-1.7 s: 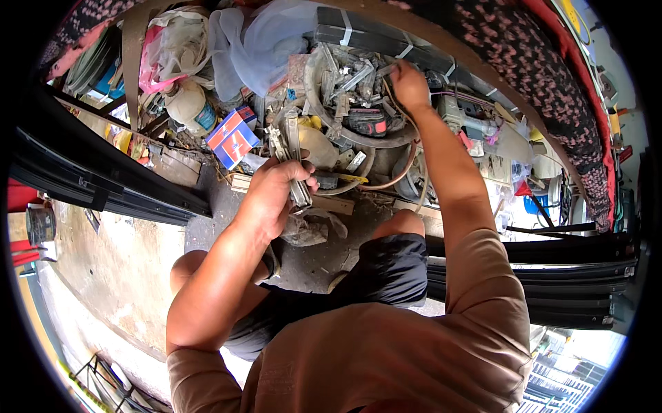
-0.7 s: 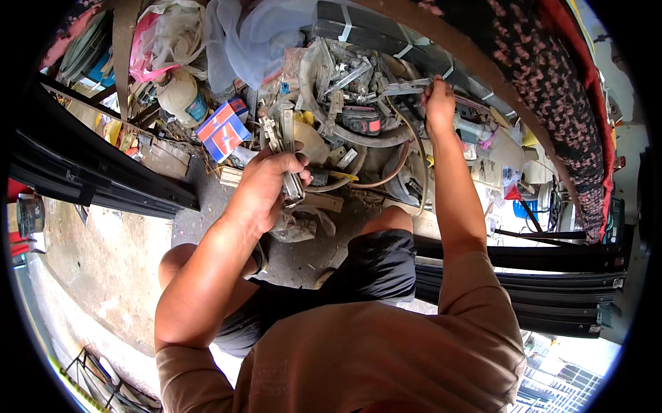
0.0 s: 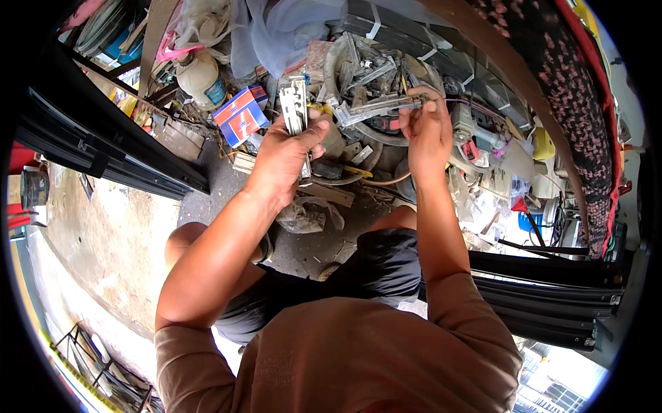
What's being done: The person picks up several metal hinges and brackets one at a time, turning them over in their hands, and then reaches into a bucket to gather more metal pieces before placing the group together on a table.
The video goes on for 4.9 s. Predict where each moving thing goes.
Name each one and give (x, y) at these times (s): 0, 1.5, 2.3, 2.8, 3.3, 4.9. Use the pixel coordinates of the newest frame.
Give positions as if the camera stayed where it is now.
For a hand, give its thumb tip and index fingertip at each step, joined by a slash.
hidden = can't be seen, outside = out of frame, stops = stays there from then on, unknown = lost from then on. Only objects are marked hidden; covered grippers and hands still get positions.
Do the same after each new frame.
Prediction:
bundle of metal hinges: (296, 119) (285, 134) (288, 137) (290, 136) (288, 135) (283, 135)
shiny silver hinge: (373, 74) (373, 74) (403, 82) (428, 87) hidden hidden
left hand: (328, 122)/(320, 120) (306, 137)/(306, 124) (307, 142)/(308, 124) (311, 146)/(312, 126) (309, 141)/(311, 123) (303, 139)/(305, 123)
right hand: (432, 99)/(410, 92) (417, 89)/(429, 80) (424, 79)/(418, 83) (449, 88)/(445, 91) (408, 87)/(427, 86) (425, 58)/(432, 59)

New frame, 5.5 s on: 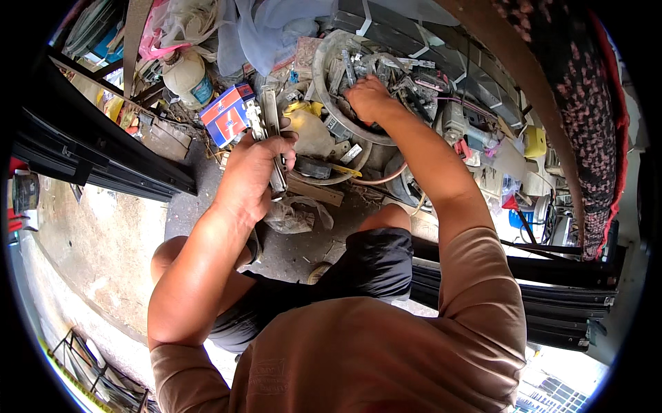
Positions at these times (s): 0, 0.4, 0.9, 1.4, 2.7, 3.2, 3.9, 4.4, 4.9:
bundle of metal hinges: (268, 136) (267, 135) (274, 135) (270, 132) (252, 127) (254, 123) (254, 124) (257, 125) (246, 124)
dusty beige metal hinge: hidden hidden (375, 72) (383, 61) (282, 97) (284, 96) (286, 94) (290, 95) (276, 93)
dusty flat metal hinge: hidden hidden hidden hidden hidden hidden (404, 76) (409, 65) (421, 66)
left hand: (290, 141)/(291, 123) (289, 143)/(290, 123) (295, 137)/(296, 122) (292, 132)/(292, 120) (277, 122)/(274, 119) (278, 118)/(273, 114) (279, 117)/(278, 114) (283, 120)/(280, 115) (268, 117)/(270, 113)
right hand: (368, 110)/(356, 100) (362, 109)/(353, 100) (377, 75)/(384, 62) (414, 53)/(404, 53) (324, 121)/(322, 116) (375, 115)/(374, 104) (415, 74)/(419, 66) (426, 62)/(432, 58) (437, 64)/(441, 61)

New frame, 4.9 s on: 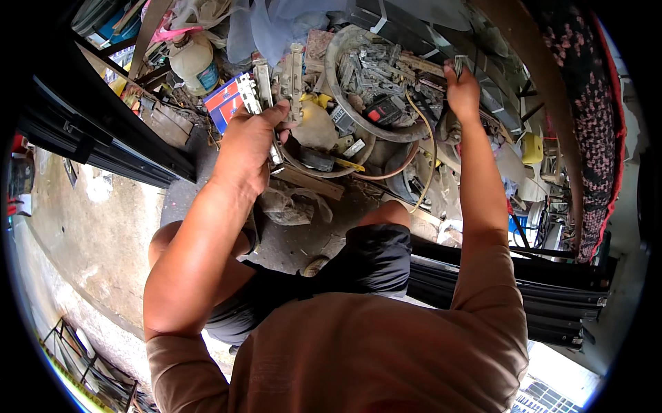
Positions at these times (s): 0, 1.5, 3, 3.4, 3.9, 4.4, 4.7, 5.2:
bundle of metal hinges: (261, 108) (260, 112) (259, 106) (255, 106) (253, 104) (259, 103) (266, 102) (293, 104)
dusty beige metal hinge: (294, 81) (295, 81) (292, 78) (288, 75) (287, 76) (294, 74) (300, 76) (333, 77)
dusty flat metal hinge: (430, 67) (415, 55) hidden hidden hidden hidden hidden hidden
long steel hinge with bracket: hidden hidden hidden hidden hidden (430, 80) (425, 87) (418, 114)
left hand: (284, 104)/(285, 100) (284, 103)/(285, 100) (283, 101)/(284, 98) (279, 101)/(280, 97) (280, 101)/(279, 99) (284, 98)/(285, 94) (291, 98)/(292, 94) (321, 107)/(316, 99)
right hand: (446, 67)/(450, 64) (415, 56)/(424, 57) (382, 95)/(382, 90) (381, 98)/(382, 95) (379, 96)/(381, 94) (444, 71)/(445, 73) (444, 71)/(443, 75) (436, 84)/(417, 76)

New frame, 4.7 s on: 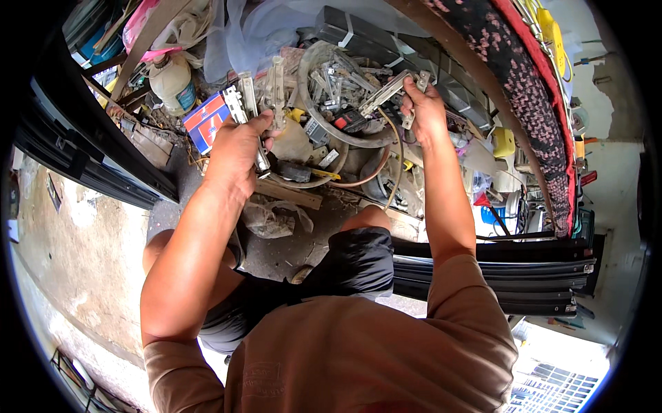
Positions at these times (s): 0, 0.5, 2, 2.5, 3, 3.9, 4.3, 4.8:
bundle of metal hinges: (246, 119) (271, 119) hidden hidden hidden hidden hidden hidden
dusty beige metal hinge: (276, 93) (305, 92) hidden hidden hidden hidden hidden hidden
long steel hinge with bracket: (391, 94) (384, 119) hidden hidden hidden hidden hidden hidden
left hand: (268, 114)/(269, 110) (296, 120)/(292, 113) unknown
right hand: (407, 78)/(407, 82) (399, 91)/(382, 85) unknown

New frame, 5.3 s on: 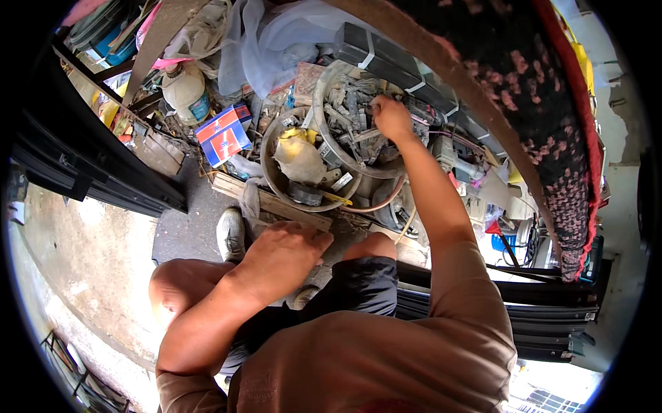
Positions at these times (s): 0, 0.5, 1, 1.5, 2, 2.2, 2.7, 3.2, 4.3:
folded steel window hinge: hidden hidden (388, 96) (401, 95) (415, 103) (415, 107) (418, 115) (415, 107) (295, 170)
left hand: (316, 261)/(325, 236) (313, 268)/(320, 244) (314, 262)/(321, 239) (314, 264)/(322, 239) (320, 269)/(327, 240) (321, 268)/(330, 239) (318, 267)/(328, 238) (317, 266)/(328, 237) (308, 189)/(308, 185)
right hand: (373, 111)/(374, 107) (369, 105)/(368, 97) (385, 98)/(394, 97) (398, 99)/(402, 111) (422, 100)/(427, 110) (420, 103)/(425, 112) (423, 111)/(425, 116) (417, 104)/(416, 108) (378, 101)/(382, 101)

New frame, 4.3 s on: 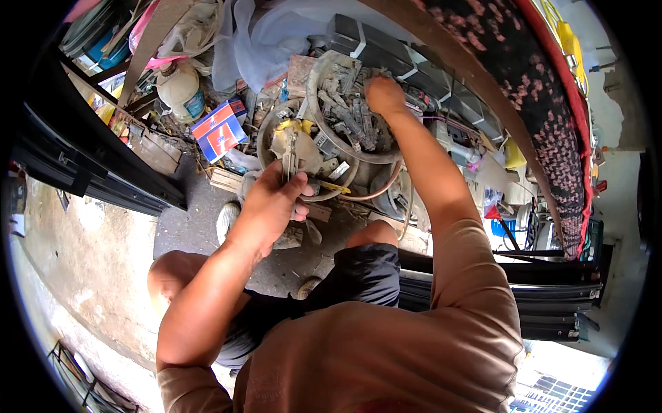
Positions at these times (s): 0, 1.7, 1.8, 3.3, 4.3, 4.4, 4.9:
folded steel window hinge: (291, 157) (288, 149) (288, 149) (277, 134) (260, 132) (259, 132) (247, 133)
long steel window hinge: hidden (371, 106) (367, 110) (316, 146) (296, 156) (295, 156) (280, 166)
left hand: (305, 174)/(304, 172) (297, 147)/(303, 146) (296, 144)/(303, 145) (287, 125)/(307, 109) (269, 122)/(287, 116) (269, 121)/(285, 118) (268, 126)/(276, 132)
right hand: (370, 89)/(374, 89) (385, 108)/(382, 101) (376, 117)/(375, 107) (317, 179)/(324, 134) (298, 186)/(299, 146) (296, 187)/(295, 148) (370, 105)/(382, 98)

